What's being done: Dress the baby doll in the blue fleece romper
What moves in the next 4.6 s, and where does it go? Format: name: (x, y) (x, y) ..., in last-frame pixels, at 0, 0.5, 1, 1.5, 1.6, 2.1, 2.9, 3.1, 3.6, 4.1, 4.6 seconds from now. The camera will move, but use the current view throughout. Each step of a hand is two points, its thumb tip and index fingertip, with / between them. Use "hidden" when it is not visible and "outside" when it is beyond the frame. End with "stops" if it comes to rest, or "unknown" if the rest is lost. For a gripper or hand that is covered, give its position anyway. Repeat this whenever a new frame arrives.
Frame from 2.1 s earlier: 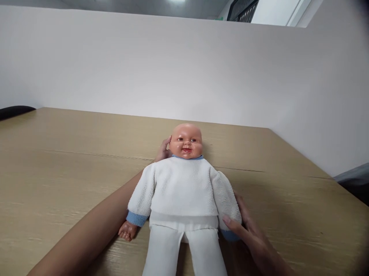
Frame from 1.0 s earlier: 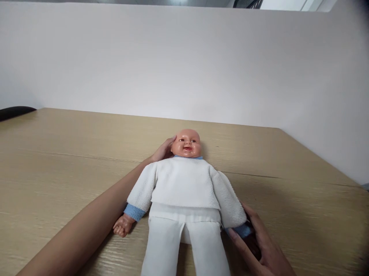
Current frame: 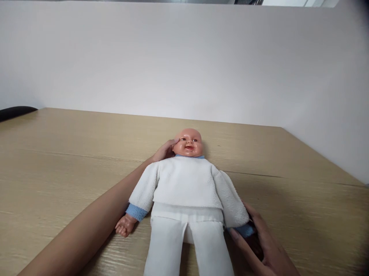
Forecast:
left hand: (180, 138)/(190, 143) (181, 145)/(184, 137) (182, 144)/(185, 139) stops

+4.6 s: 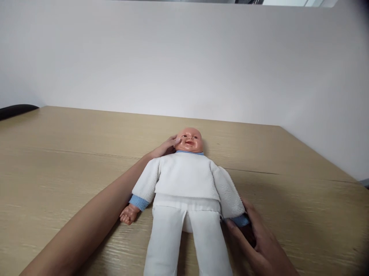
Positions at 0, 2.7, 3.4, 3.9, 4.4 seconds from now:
baby doll in white outfit: (186, 195) (180, 180) stops

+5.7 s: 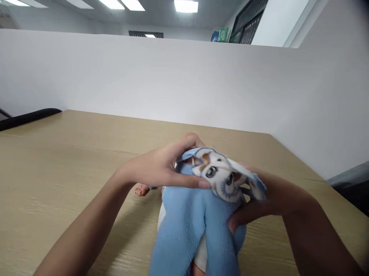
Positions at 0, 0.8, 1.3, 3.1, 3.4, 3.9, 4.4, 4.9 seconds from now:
blue fleece romper: (203, 209) (210, 200) (208, 203) (205, 248) outside outside (191, 265) (192, 234)
left hand: (207, 191)/(205, 162) (193, 202)/(186, 189) (174, 218)/(174, 194) (189, 220)/(190, 218) outside/(177, 247) outside/(172, 245) (171, 248)/(167, 225) (171, 226)/(168, 212)
right hand: (237, 234)/(213, 198) (236, 239)/(208, 201) (271, 265)/(206, 200) unknown

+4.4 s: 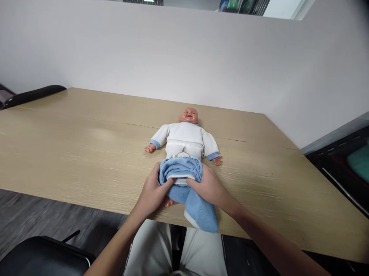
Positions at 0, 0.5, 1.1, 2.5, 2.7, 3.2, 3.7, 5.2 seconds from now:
blue fleece romper: (187, 184) (189, 170) (184, 187) (187, 172) (188, 173) (192, 178) stops
left hand: (175, 174)/(172, 165) (175, 164)/(173, 158) (167, 183)/(165, 180) (170, 164)/(173, 157) (172, 167)/(175, 158) (197, 163)/(193, 150) (193, 174)/(198, 169) (192, 172)/(198, 169)
right hand: (188, 178)/(184, 163) (188, 164)/(187, 156) (183, 183)/(189, 183) (185, 178)/(180, 160) (193, 171)/(189, 157) (205, 163)/(202, 160) (214, 175)/(206, 175) (203, 173)/(193, 169)

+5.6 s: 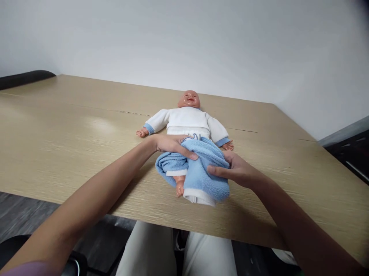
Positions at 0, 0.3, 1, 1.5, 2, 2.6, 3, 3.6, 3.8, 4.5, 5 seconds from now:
blue fleece romper: (197, 166) (196, 163) (200, 165) (199, 167) (197, 161) (197, 163) (200, 174) (201, 182) (203, 186) (209, 190) (206, 183)
left hand: (196, 164)/(206, 158) (204, 159)/(209, 156) (190, 173)/(204, 160) (190, 169)/(192, 162) (189, 164)/(201, 154) (193, 171)/(209, 157) (189, 174)/(199, 166) (196, 181)/(199, 174) (198, 188)/(201, 176) (201, 189)/(202, 173) (198, 183)/(203, 163)
right hand: (207, 171)/(203, 169) (214, 152)/(199, 147) (215, 151)/(202, 150) (228, 178)/(203, 174) (212, 169)/(200, 155) (209, 161)/(209, 166) (206, 187)/(197, 176) (204, 192)/(204, 183) (211, 198)/(211, 189) (219, 195)/(214, 184) (216, 189)/(211, 187)

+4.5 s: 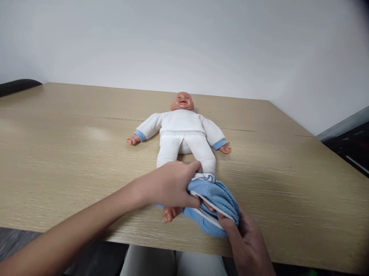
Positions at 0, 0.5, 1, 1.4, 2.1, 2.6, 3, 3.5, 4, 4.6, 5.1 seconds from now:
blue fleece romper: (208, 202) (203, 196) (201, 186) (195, 180) (186, 172) (187, 171) (189, 169) (187, 166) (189, 168) stops
left hand: (198, 203)/(198, 183) (194, 198)/(199, 173) (192, 195)/(201, 174) (194, 187)/(185, 183) (166, 168)/(161, 163) (161, 162)/(161, 162) (162, 149)/(165, 152) (160, 135)/(159, 141) (162, 159)/(158, 163) (166, 142)/(175, 141) (160, 169)/(168, 157)
right hand: (218, 208)/(213, 194) (215, 202)/(210, 198) (211, 196)/(217, 180) (213, 189)/(208, 174) (210, 155)/(207, 156) (207, 149)/(199, 146) (209, 144)/(206, 146) (205, 143)/(206, 146) (207, 142)/(206, 143) (208, 141)/(207, 146) (208, 144)/(205, 151)

